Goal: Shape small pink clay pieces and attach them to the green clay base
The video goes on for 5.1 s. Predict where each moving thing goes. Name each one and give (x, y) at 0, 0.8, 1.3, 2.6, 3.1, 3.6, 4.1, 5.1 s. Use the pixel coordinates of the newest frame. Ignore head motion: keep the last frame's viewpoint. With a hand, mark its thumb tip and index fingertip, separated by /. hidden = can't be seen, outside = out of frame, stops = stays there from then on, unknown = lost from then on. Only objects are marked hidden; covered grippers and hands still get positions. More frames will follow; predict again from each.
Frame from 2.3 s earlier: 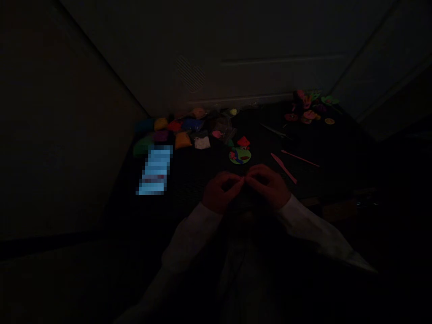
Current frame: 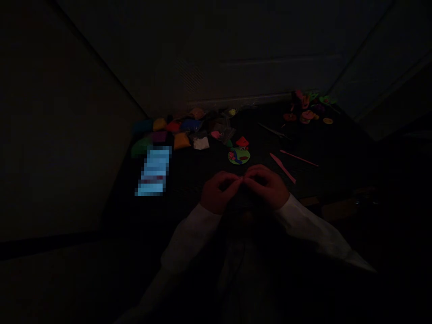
left hand: (241, 182)/(239, 181) (240, 181)/(239, 180) (240, 182)/(240, 179) (242, 183)/(241, 183) (242, 183)/(241, 182) (240, 182)/(240, 181) (231, 184)/(233, 180) (237, 188)/(241, 177)

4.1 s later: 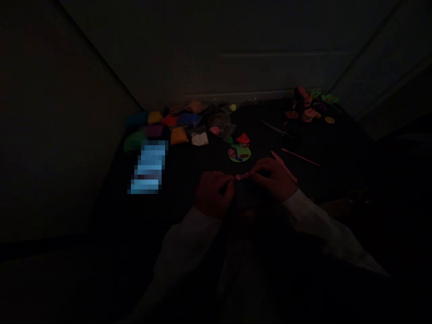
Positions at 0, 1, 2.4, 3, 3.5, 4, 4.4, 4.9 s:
left hand: (232, 183)/(234, 179) (238, 188)/(242, 175) (239, 187)/(243, 175) (237, 187)/(241, 176) (239, 188)/(239, 179) (227, 183)/(230, 179) stops
right hand: (251, 174)/(251, 175) (248, 174)/(250, 175) (254, 184)/(245, 175) (253, 186)/(245, 176) (259, 180)/(254, 174) (243, 192)/(235, 181) (244, 190)/(238, 178) (245, 190)/(238, 179)

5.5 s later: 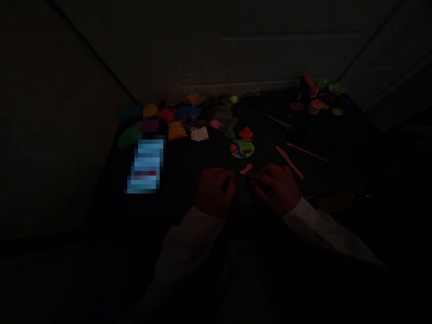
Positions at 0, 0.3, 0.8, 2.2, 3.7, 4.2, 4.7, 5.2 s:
small pink clay piece: (246, 169) (245, 170) (248, 167) (248, 175) (246, 178) (248, 176) stops
left hand: (233, 179)/(234, 174) (238, 175)/(238, 167) (244, 173)/(244, 171) (240, 182)/(248, 178) stops
right hand: (253, 184)/(248, 175) (252, 174)/(248, 167) (262, 170)/(256, 166) (254, 173)/(251, 167) (253, 174)/(253, 173) stops

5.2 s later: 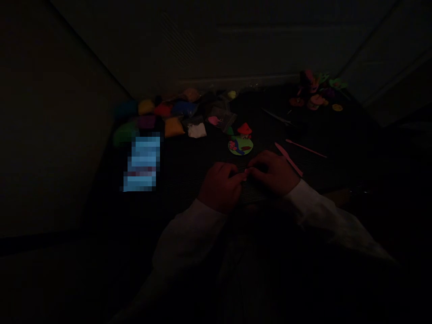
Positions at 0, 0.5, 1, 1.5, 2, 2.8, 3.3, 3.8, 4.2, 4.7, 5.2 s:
right hand: (251, 169)/(249, 168) (257, 173)/(248, 168) (260, 173)/(250, 169) (256, 190)/(244, 184) (257, 189)/(244, 182) (256, 184)/(244, 174) (258, 182)/(247, 171) (256, 189)/(244, 182) (256, 188)/(244, 180) stops

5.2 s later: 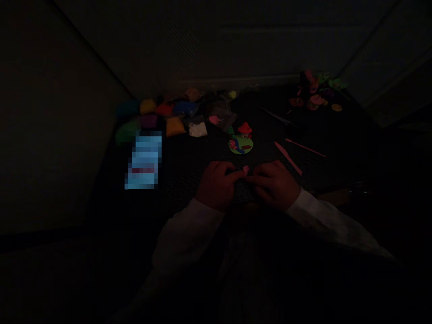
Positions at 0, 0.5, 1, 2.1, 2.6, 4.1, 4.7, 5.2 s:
right hand: (255, 187)/(243, 177) (256, 185)/(243, 175) (256, 185)/(244, 173) (255, 183)/(244, 171) (253, 181)/(243, 168) (254, 180)/(244, 167) (252, 177)/(243, 166) (248, 171)/(242, 165)

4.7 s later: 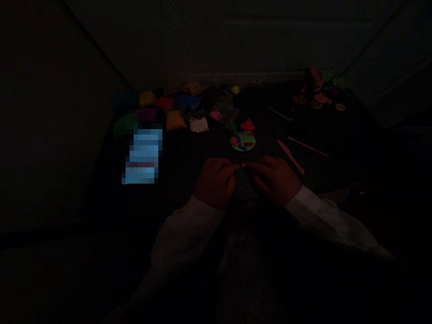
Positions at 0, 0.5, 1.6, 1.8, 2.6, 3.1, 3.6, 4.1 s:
small pink clay piece: (243, 165) (243, 164) (258, 184) (255, 187) (258, 189) (249, 181) (238, 164) hidden
left hand: (233, 174)/(241, 166) (233, 174)/(240, 166) (253, 188)/(256, 185) (252, 188)/(254, 186) (253, 192)/(253, 189) (244, 183)/(242, 180) (232, 168)/(228, 161) (237, 166)/(231, 162)
right hand: (254, 175)/(245, 164) (251, 168)/(244, 162) (262, 191)/(254, 180) (260, 193)/(252, 183) (261, 197)/(253, 187) (265, 189)/(257, 173) (284, 175)/(278, 165) (318, 157)/(315, 150)

